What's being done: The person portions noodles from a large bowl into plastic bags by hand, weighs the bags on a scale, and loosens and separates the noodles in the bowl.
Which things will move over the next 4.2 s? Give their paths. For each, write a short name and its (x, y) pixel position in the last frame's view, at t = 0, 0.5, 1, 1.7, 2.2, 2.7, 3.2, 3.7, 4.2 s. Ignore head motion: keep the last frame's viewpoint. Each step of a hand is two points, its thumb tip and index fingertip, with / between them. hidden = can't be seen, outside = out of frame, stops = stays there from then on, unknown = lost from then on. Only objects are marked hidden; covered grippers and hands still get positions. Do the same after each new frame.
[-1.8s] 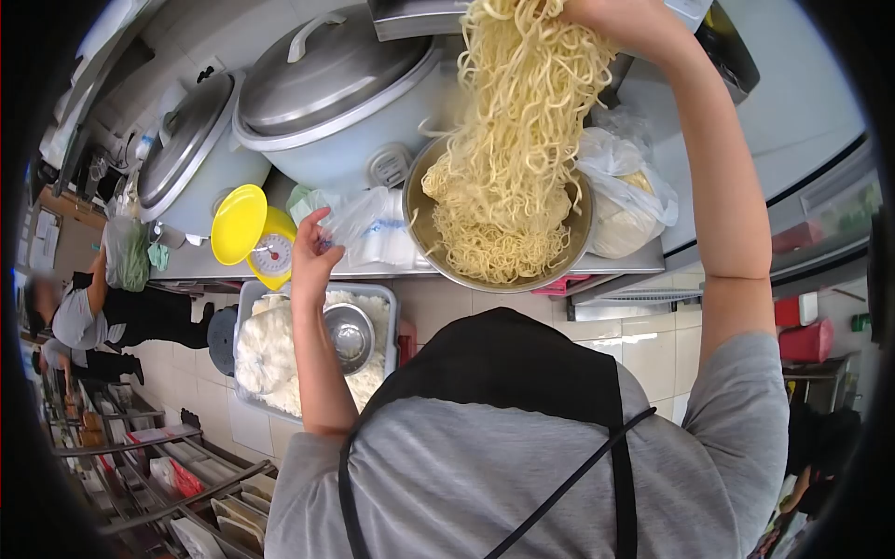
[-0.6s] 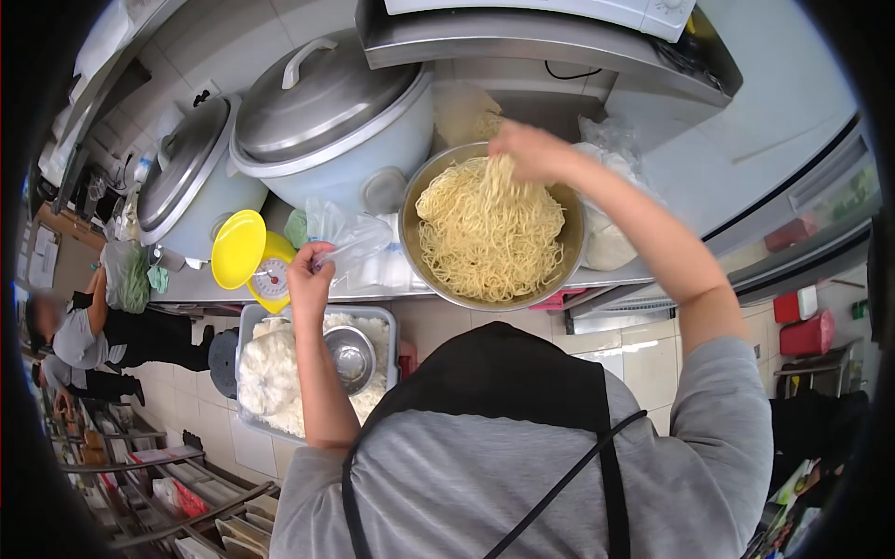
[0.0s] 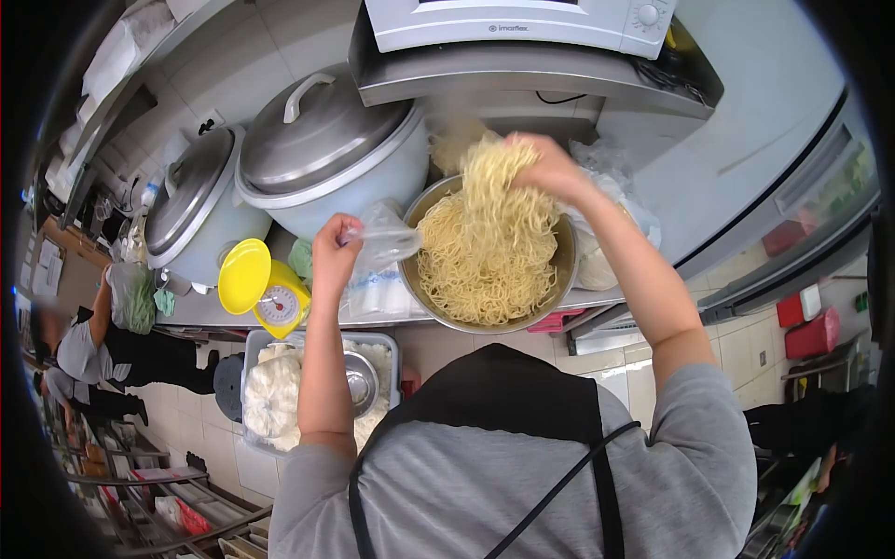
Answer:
clear plastic bag: (383, 238) (480, 158) (469, 151) (461, 213) (467, 204) (462, 215) (460, 218) (459, 222) (439, 262)
loose yellow noodles: (496, 217) (483, 235) (486, 263) stops
left hand: (355, 240)/(359, 232) (467, 152)/(476, 143) (497, 190)/(506, 174) (427, 152)/(428, 140) (428, 187)/(438, 166) (431, 170)/(442, 140) (433, 191)/(450, 168) (436, 207)/(447, 172) (411, 265)/(414, 229)
right hand: (510, 185)/(499, 153) (487, 211)/(469, 184) (457, 159)/(456, 147) (469, 203)/(459, 191) (490, 167)/(473, 139) (451, 189)/(453, 180) (483, 123)/(463, 109) outside outside

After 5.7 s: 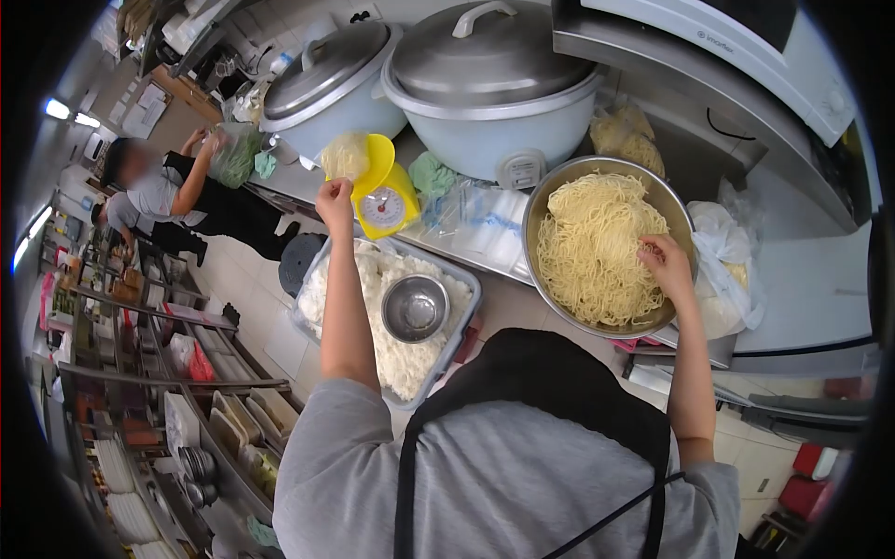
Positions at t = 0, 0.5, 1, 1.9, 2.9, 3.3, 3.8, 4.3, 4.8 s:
clear plastic bag: (345, 158) (345, 168) (356, 173) (343, 183) (346, 160) (599, 178) (659, 143) stops
left hand: (347, 180)/(346, 182) (358, 195)/(354, 194) (354, 206)/(348, 207) (317, 196)/(319, 190) (322, 112)/(323, 113) (577, 97)/(583, 100) (652, 129)/(647, 124) (507, 196)/(503, 192) (468, 205)/(460, 199)
right hand: (642, 255)/(645, 242) (641, 254)/(644, 241) (650, 256)/(653, 241) (648, 220)/(649, 209) (670, 236)/(669, 223) (654, 271)/(656, 259) (659, 275)/(662, 260) (669, 251)/(672, 235) (584, 219)/(585, 205)

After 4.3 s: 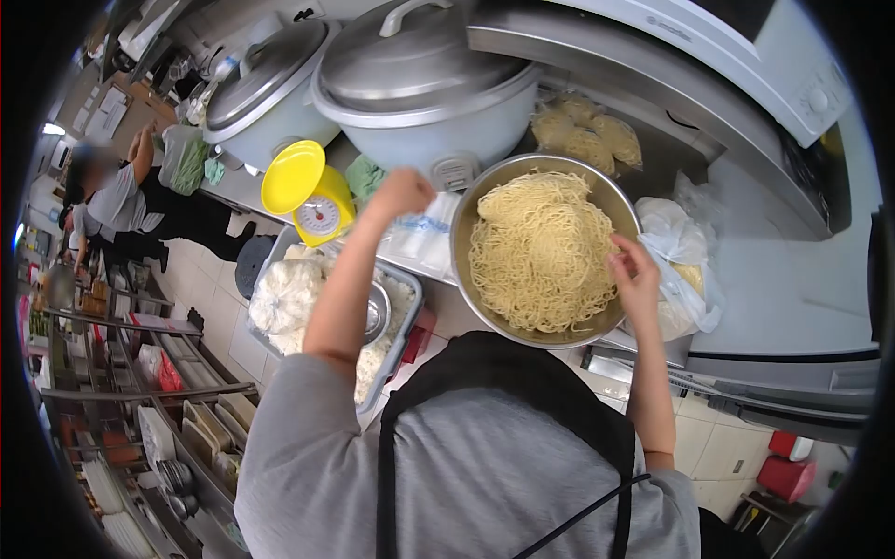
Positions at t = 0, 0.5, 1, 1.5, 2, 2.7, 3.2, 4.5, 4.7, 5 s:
clear plastic bag: hidden (413, 210) (390, 218) (453, 267) (498, 248) (512, 242) (500, 203) (386, 230) (378, 229) (370, 232)
loose yellow noodles: (543, 253) (543, 253) (543, 253) (543, 253) (543, 253) (543, 253) (543, 253) (556, 226) (549, 229) (548, 220)
left hand: (433, 204)/(430, 198) (401, 209)/(394, 203) (357, 198)/(361, 181) (476, 261)/(469, 211) (491, 261)/(480, 212) (521, 285)/(516, 271) (462, 207)/(460, 184) (370, 216)/(376, 203) (363, 214)/(367, 203) (356, 214)/(361, 203)
right hand: (607, 259)/(612, 241) (502, 233)/(505, 217) (526, 244)/(529, 229) (499, 263)/(506, 264) (542, 261)/(551, 254) (562, 222)/(568, 223) (536, 192)/(552, 180) (576, 155)/(577, 131) (571, 174)/(559, 148) (556, 138)/(549, 108)

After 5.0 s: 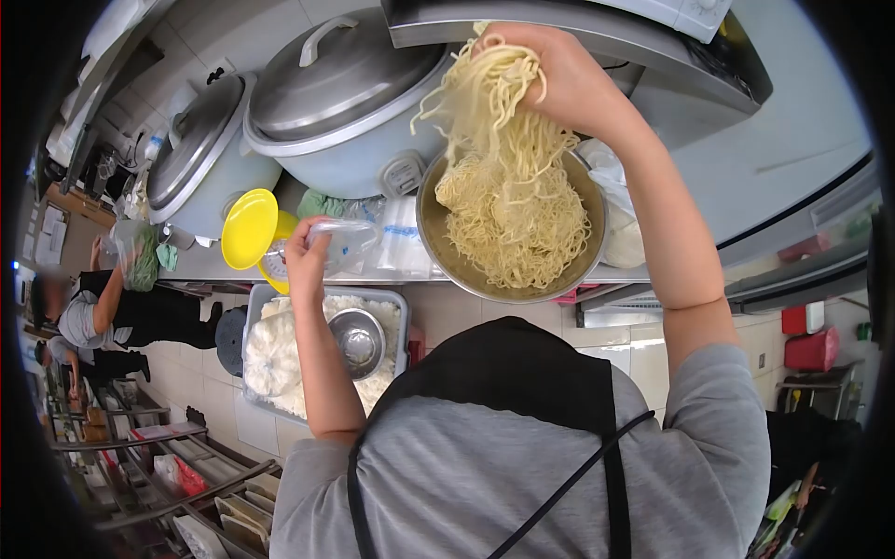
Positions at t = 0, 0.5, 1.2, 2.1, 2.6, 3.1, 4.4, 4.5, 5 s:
clear plastic bag: (344, 246) (356, 252) (365, 250) (358, 256) (390, 208) (404, 204) (431, 221) (436, 223) (432, 230)
loose yellow noodles: (509, 168) (509, 213) (512, 208) (501, 228) (510, 211) (515, 223) stops
small clump of stuck noodle strands: hidden hidden hidden hidden hidden (511, 171) (567, 103) (571, 103) (652, 131)
left hand: (326, 232)/(328, 221) (336, 238)/(338, 228) (347, 237)/(350, 226) (340, 244)/(344, 226) (366, 195)/(371, 181) (383, 187)/(389, 177) (417, 201)/(424, 188) (421, 203)/(428, 190) (415, 213)/(420, 200)
right hand: (498, 86)/(485, 64) (507, 267)/(480, 258) (510, 154)/(506, 130) (480, 179)/(458, 171) (491, 249)/(463, 241) (522, 161)/(514, 149) (593, 74)/(590, 63) (606, 79)/(606, 66) (670, 108)/(678, 107)

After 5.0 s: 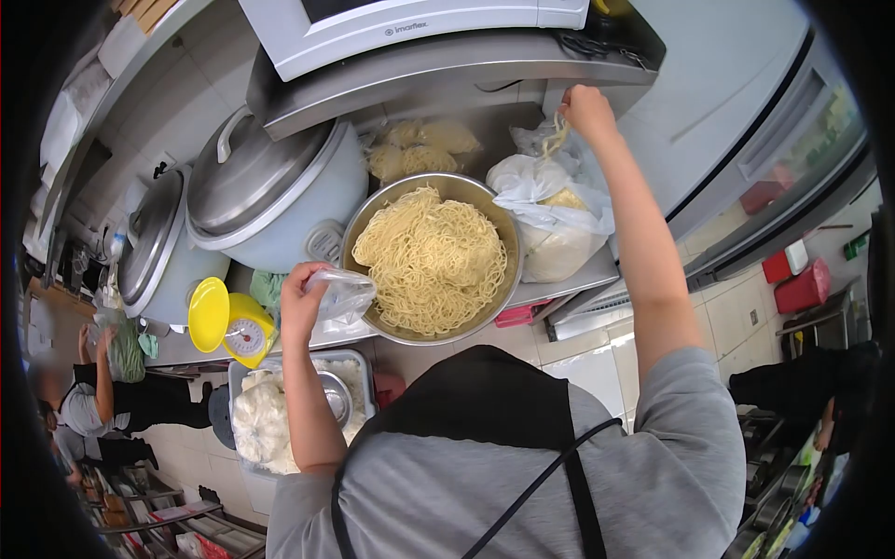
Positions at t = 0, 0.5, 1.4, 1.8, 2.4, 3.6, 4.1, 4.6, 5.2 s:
clear plastic bag: (344, 295) (371, 238) (308, 306) (298, 307) (308, 312) (400, 180) (403, 174) (390, 189) (377, 226)
loose yellow noodles: (434, 261) (434, 261) (422, 261) (378, 271) (420, 261) (412, 236) (403, 293) stops
left hand: (326, 284)/(328, 271) (368, 239)/(369, 217) (286, 308)/(287, 301) (278, 312)/(273, 298) (286, 298)/(283, 292) (397, 176)/(395, 160) (405, 188)/(407, 180) (364, 174)/(360, 179) (340, 194)/(334, 186)
right hand: (559, 110)/(569, 106) (387, 232)/(392, 225) (414, 299)/(386, 295) (379, 224)/(343, 206) (411, 311)/(387, 302) (417, 171)/(408, 167) (399, 180)/(395, 179) (372, 175)/(364, 180) (404, 236)/(380, 205)

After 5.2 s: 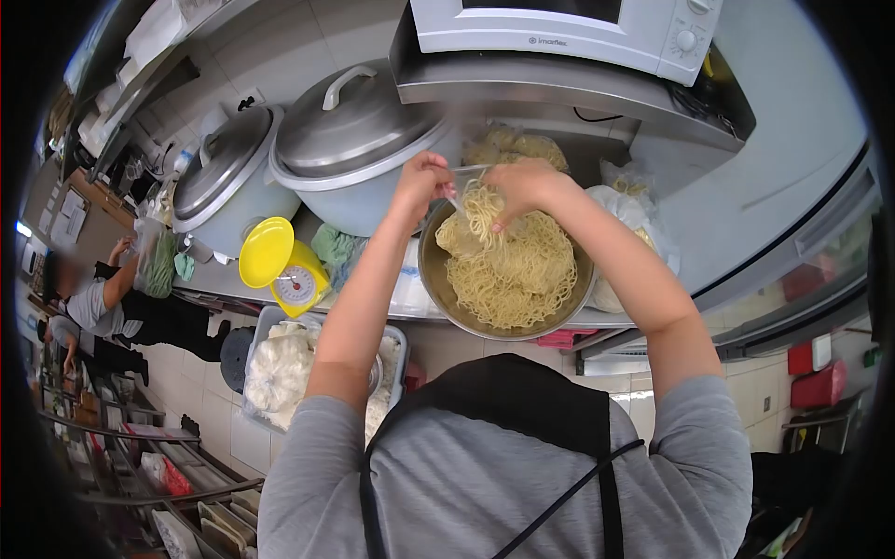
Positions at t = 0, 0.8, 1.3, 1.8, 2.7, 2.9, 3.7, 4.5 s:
clear plastic bag: (478, 212) (484, 223) (472, 242) (459, 261) (460, 269) (459, 271) (461, 269) (460, 263)
left hand: (449, 172)/(445, 164) (467, 188)/(472, 159) unknown
right hand: (504, 227)/(486, 194) (481, 174)/(456, 154) unknown

